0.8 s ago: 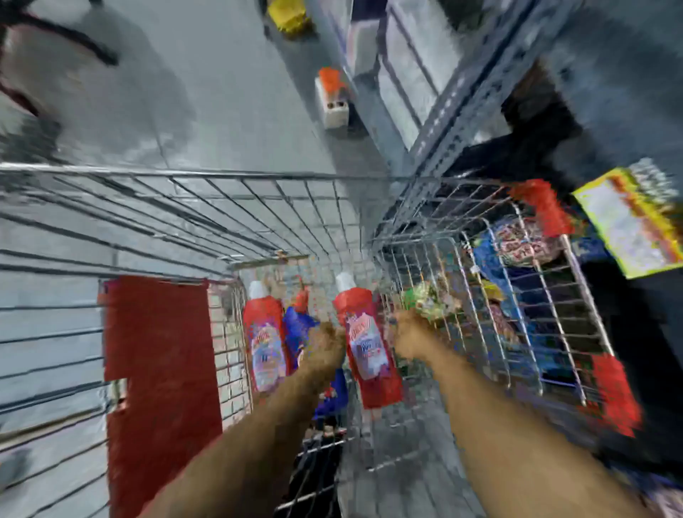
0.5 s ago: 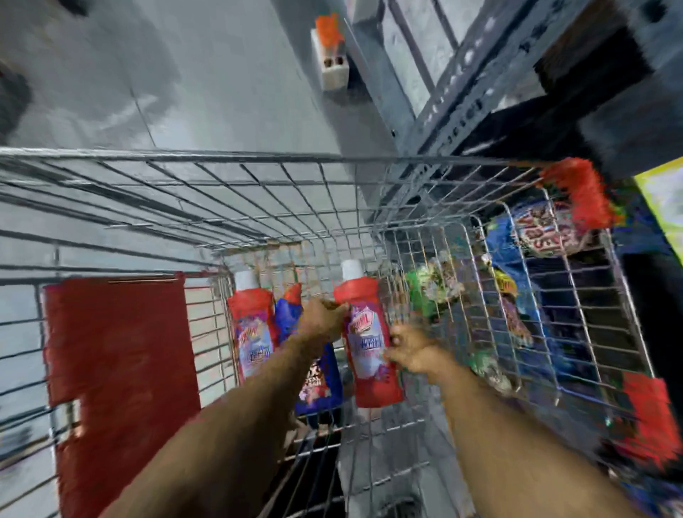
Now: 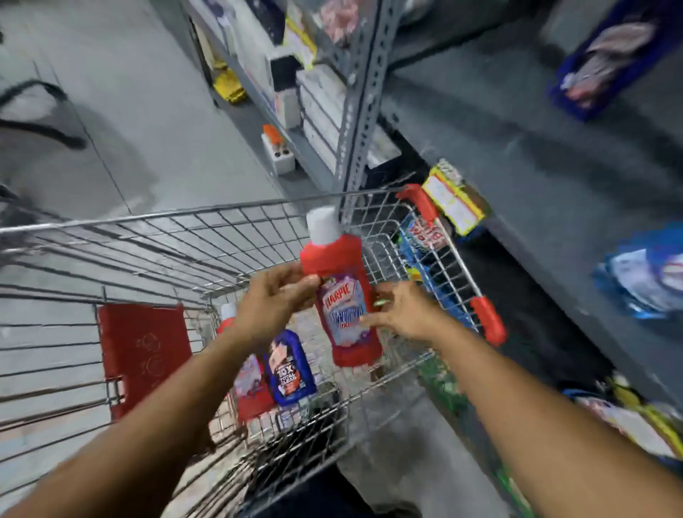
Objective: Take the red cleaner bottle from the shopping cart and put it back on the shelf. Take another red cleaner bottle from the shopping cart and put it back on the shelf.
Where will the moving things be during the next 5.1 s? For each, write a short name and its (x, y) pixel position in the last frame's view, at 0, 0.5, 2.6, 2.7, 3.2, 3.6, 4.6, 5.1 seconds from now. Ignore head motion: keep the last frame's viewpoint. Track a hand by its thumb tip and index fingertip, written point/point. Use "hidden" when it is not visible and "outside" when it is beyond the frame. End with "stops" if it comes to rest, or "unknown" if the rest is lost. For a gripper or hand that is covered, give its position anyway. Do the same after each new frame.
red Harpic cleaner bottle with white cap: (341, 294) outside hidden hidden hidden hidden outside outside
red Harpic cleaner bottle with white cap: (246, 374) (246, 374) (245, 361) (245, 361) (246, 360) (266, 322) outside outside
left hand: (316, 280)/(321, 285) outside (236, 309)/(230, 313) (236, 306)/(229, 312) (237, 300)/(224, 310) (245, 246)/(226, 268) unknown
right hand: (359, 324)/(359, 300) (614, 475)/(660, 447) unknown

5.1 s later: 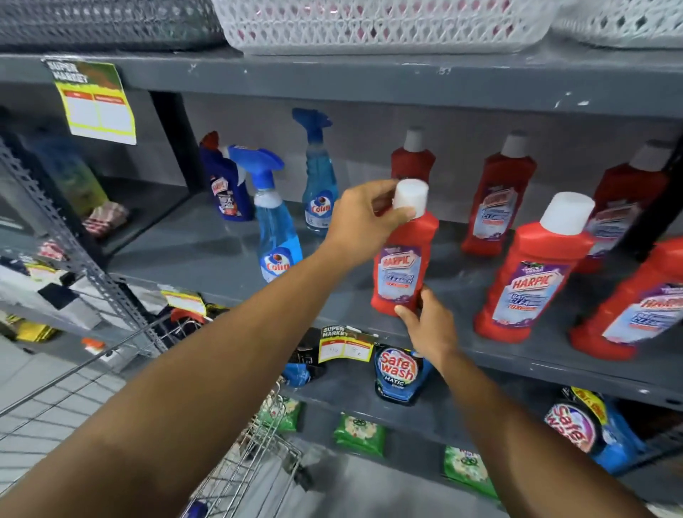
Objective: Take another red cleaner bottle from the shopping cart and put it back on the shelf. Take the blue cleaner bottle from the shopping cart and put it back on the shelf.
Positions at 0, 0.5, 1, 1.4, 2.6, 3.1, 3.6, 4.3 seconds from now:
red Harpic cleaner bottle with white cap: (402, 256) (370, 284) stops
blue Harpic cleaner bottle with orange cap: (196, 509) (196, 509) (196, 509) outside (157, 265) (201, 239) (186, 235) (172, 233)
left hand: (411, 214)/(397, 190) (92, 412)/(86, 432) outside outside (122, 264)/(126, 245) (174, 240)/(178, 222) (162, 261)/(178, 243) (206, 302)/(217, 273)
right hand: (397, 308)/(409, 291) (241, 363)/(242, 345) (170, 495)/(170, 484) (170, 516)/(171, 510) (171, 293)/(172, 273) (213, 266)/(228, 244) (206, 272)/(210, 251) (286, 307)/(296, 281)

